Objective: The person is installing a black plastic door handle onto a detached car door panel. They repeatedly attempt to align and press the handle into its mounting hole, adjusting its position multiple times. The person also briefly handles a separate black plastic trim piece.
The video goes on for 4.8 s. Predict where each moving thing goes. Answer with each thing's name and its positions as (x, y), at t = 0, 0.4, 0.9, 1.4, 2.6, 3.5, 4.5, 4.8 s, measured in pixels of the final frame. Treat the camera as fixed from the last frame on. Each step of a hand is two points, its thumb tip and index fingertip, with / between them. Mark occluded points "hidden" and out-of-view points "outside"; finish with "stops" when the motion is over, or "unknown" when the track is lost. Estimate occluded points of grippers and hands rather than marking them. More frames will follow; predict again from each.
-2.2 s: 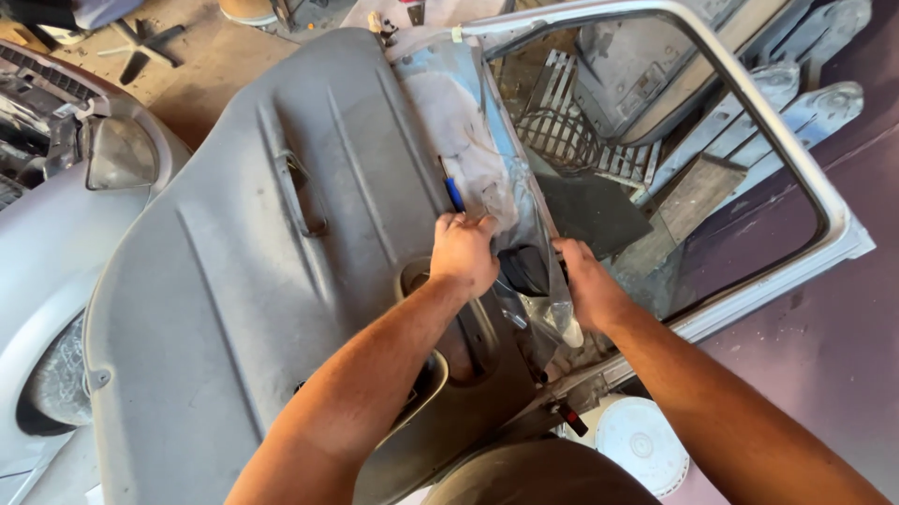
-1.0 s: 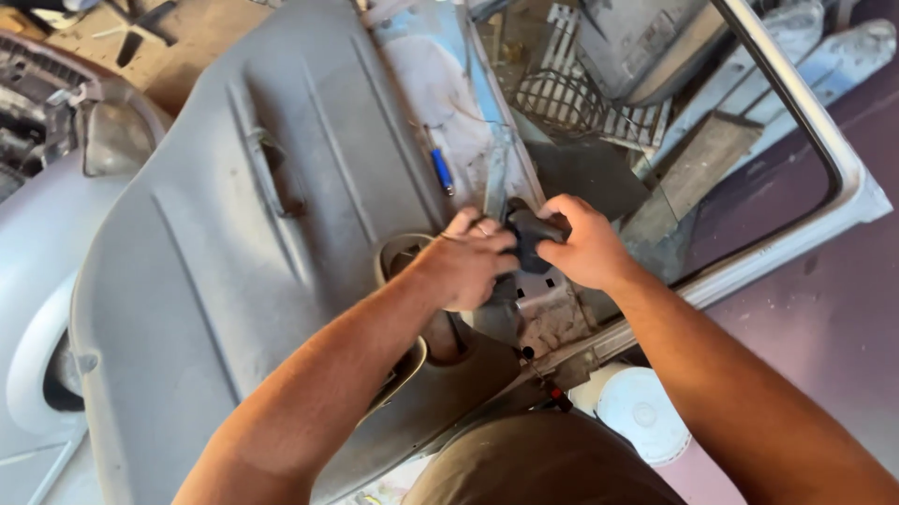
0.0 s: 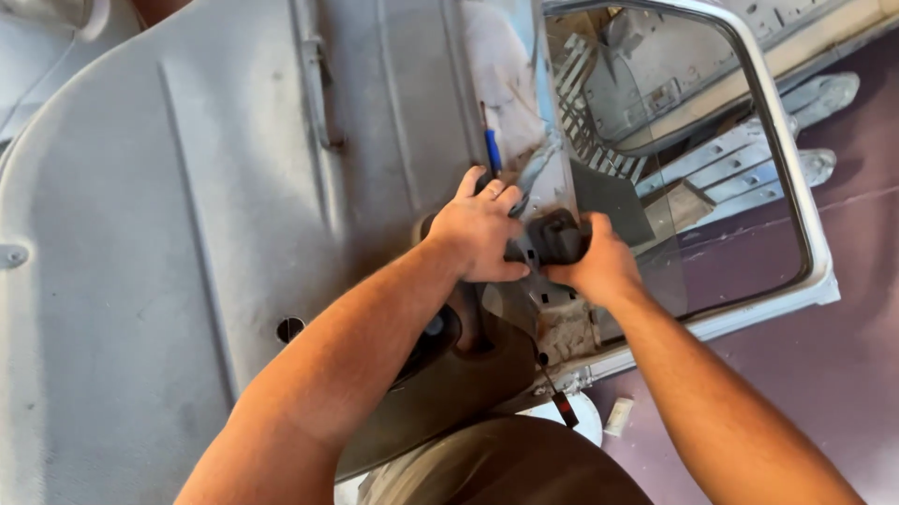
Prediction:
black plastic door handle: (556, 238) (562, 243) (559, 237) (571, 241) (558, 242) (561, 241) (557, 257) (552, 255)
translucent plastic sheet: (528, 182) (524, 178) (526, 170) (523, 168) (516, 168) (512, 165) (525, 169) (526, 171)
left hand: (521, 276)/(503, 239) (521, 272)/(510, 233) (519, 270)/(517, 230) (517, 265)/(520, 225) (512, 267)/(515, 225) (511, 270)/(514, 224) (523, 278)/(515, 231) (524, 278)/(514, 233)
right hand: (541, 272)/(585, 225) (557, 273)/(584, 239) (554, 274)/(556, 217) (587, 264)/(573, 204) (535, 264)/(586, 215) (544, 272)/(563, 218) (542, 278)/(562, 229) (543, 275)/(557, 226)

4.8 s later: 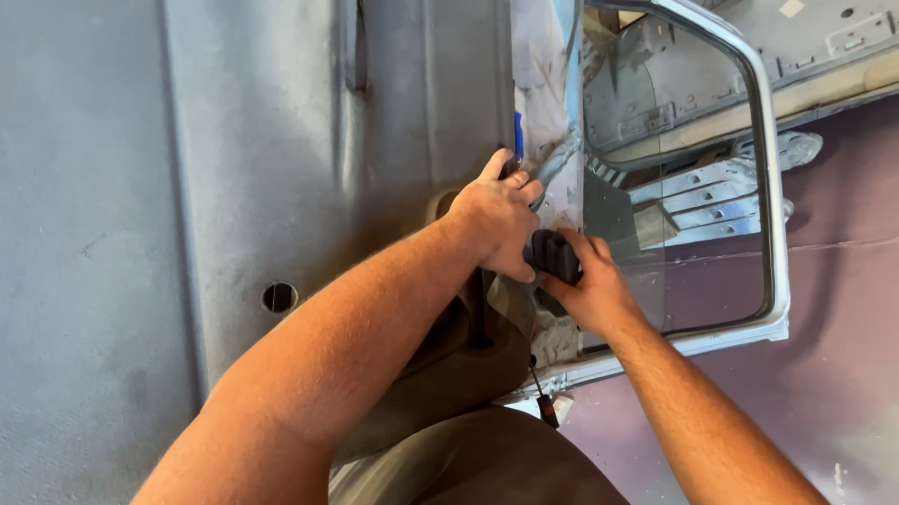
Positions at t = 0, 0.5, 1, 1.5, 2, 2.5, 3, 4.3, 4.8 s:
right hand: (542, 277)/(562, 229) (545, 276)/(566, 228) (541, 270)/(561, 229) (539, 260)/(559, 235) (538, 253)/(558, 232) (543, 249)/(560, 229) (546, 249)/(571, 241) (545, 253)/(577, 260) (547, 248)/(578, 266)

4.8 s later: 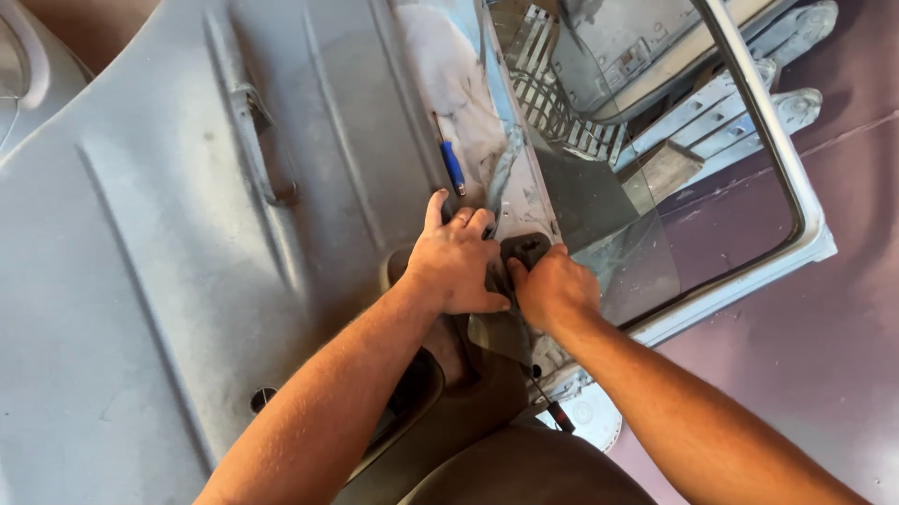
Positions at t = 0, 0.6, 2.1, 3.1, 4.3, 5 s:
black plastic door handle: (524, 255) (523, 246) (546, 238) (560, 209) (541, 233) (573, 213)
translucent plastic sheet: (497, 189) (501, 183) (487, 167) (478, 156) (462, 354) (462, 354)
left hand: (504, 306)/(483, 259) (505, 304)/(485, 259) (498, 289)/(493, 234) (501, 287)/(497, 211) (386, 282)/(387, 277) unknown
right hand: (512, 265)/(554, 269) (508, 257)/(549, 260) (527, 237)/(563, 252) (553, 243)/(568, 203) (537, 264)/(527, 217) (550, 220)/(548, 206)

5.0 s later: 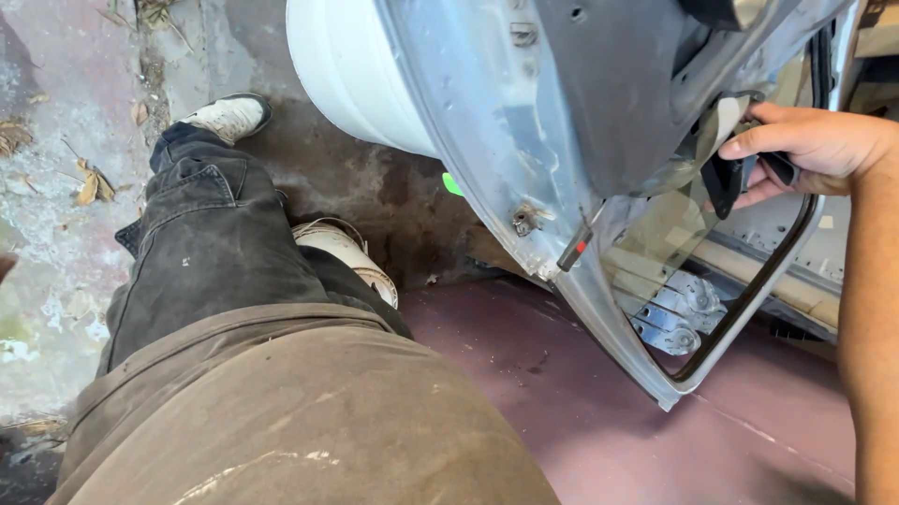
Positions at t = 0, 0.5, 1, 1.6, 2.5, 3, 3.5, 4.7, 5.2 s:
black plastic door handle: (739, 166) (755, 131) (778, 136) (734, 163) (713, 162) (706, 155) (639, 107) (589, 140) (592, 145)
translucent plastic sheet: (714, 133) (714, 133) (714, 133) (714, 133) (714, 133) (714, 133) (820, 17) (705, 56) (690, 91)
right hand: (731, 149)/(719, 146) (748, 110)/(730, 139) (776, 108)/(745, 123) (738, 137)/(717, 124) (702, 148)/(695, 118) (700, 146)/(680, 127) (615, 110)/(648, 96) (583, 147)/(598, 145) (584, 163)/(599, 151)

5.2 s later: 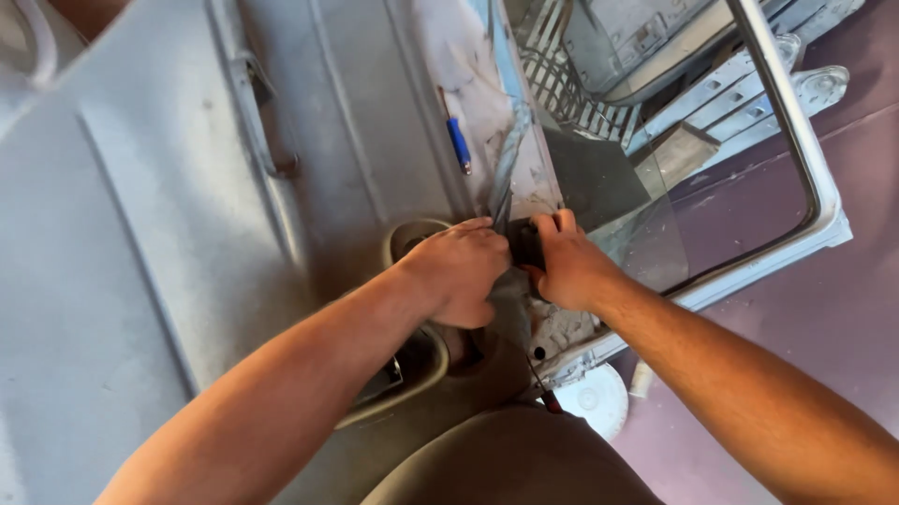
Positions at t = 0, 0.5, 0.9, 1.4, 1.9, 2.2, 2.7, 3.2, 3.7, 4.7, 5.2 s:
black plastic door handle: (525, 244) (522, 260) (515, 260) (511, 263) (513, 266) (511, 262) (510, 267) (509, 272) (495, 263) (486, 259) (513, 266)
left hand: (484, 308)/(483, 279) (513, 327)/(506, 260) (517, 330)/(502, 263) (514, 334)/(503, 266) (541, 290)/(493, 284) (510, 292)/(495, 275) (505, 288)/(494, 276) (507, 288)/(494, 276) (501, 289)/(503, 269) (495, 297)/(500, 265) (485, 293)/(493, 250)
right hand: (533, 273)/(537, 227) (533, 296)/(539, 239) (538, 296)/(536, 238) (531, 298)/(535, 242) (539, 299)/(533, 246) (537, 289)/(533, 244) (530, 305)/(532, 250) (522, 313)/(532, 252) (499, 281)/(517, 247) (490, 266)/(510, 248) (518, 295)/(545, 248)

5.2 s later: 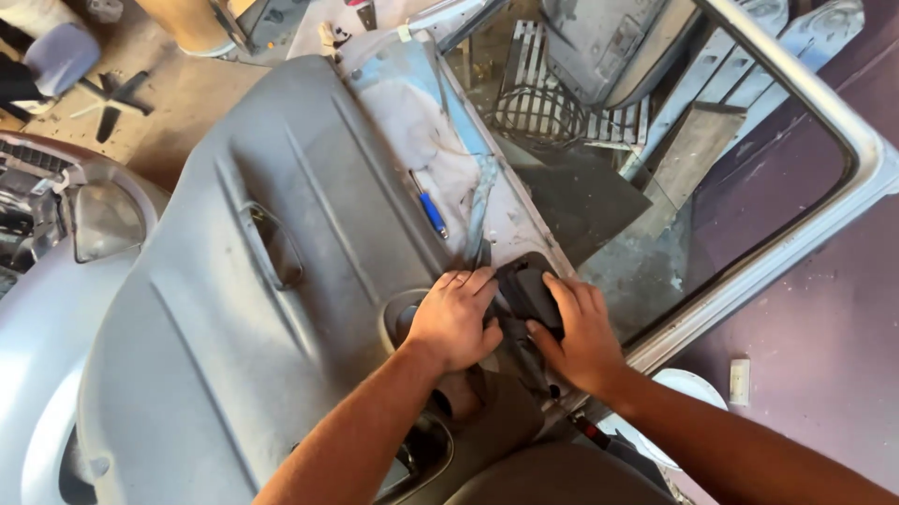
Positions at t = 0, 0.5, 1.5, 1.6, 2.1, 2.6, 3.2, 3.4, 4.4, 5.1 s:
translucent plastic sheet: (475, 241) (477, 246) (476, 249) (477, 249) (489, 248) (489, 250) (492, 244) (495, 247) (481, 237) (514, 281)
left hand: (493, 327)/(492, 287) (495, 327)/(498, 290) (492, 333)/(488, 303) (494, 333)/(489, 302) (496, 329)/(502, 300) (513, 338)/(491, 296) (531, 341)/(500, 261) (533, 342)/(495, 258) (495, 325)/(471, 246) (486, 439)/(443, 374)
right hand: (528, 321)/(543, 272) (516, 320)/(535, 268) (511, 313)/(527, 274) (511, 315)/(527, 275) (542, 347)/(546, 271) (591, 341)/(584, 325) (563, 340)/(565, 332) (568, 337)/(570, 331) (550, 296)/(527, 271) (569, 326)/(555, 302)

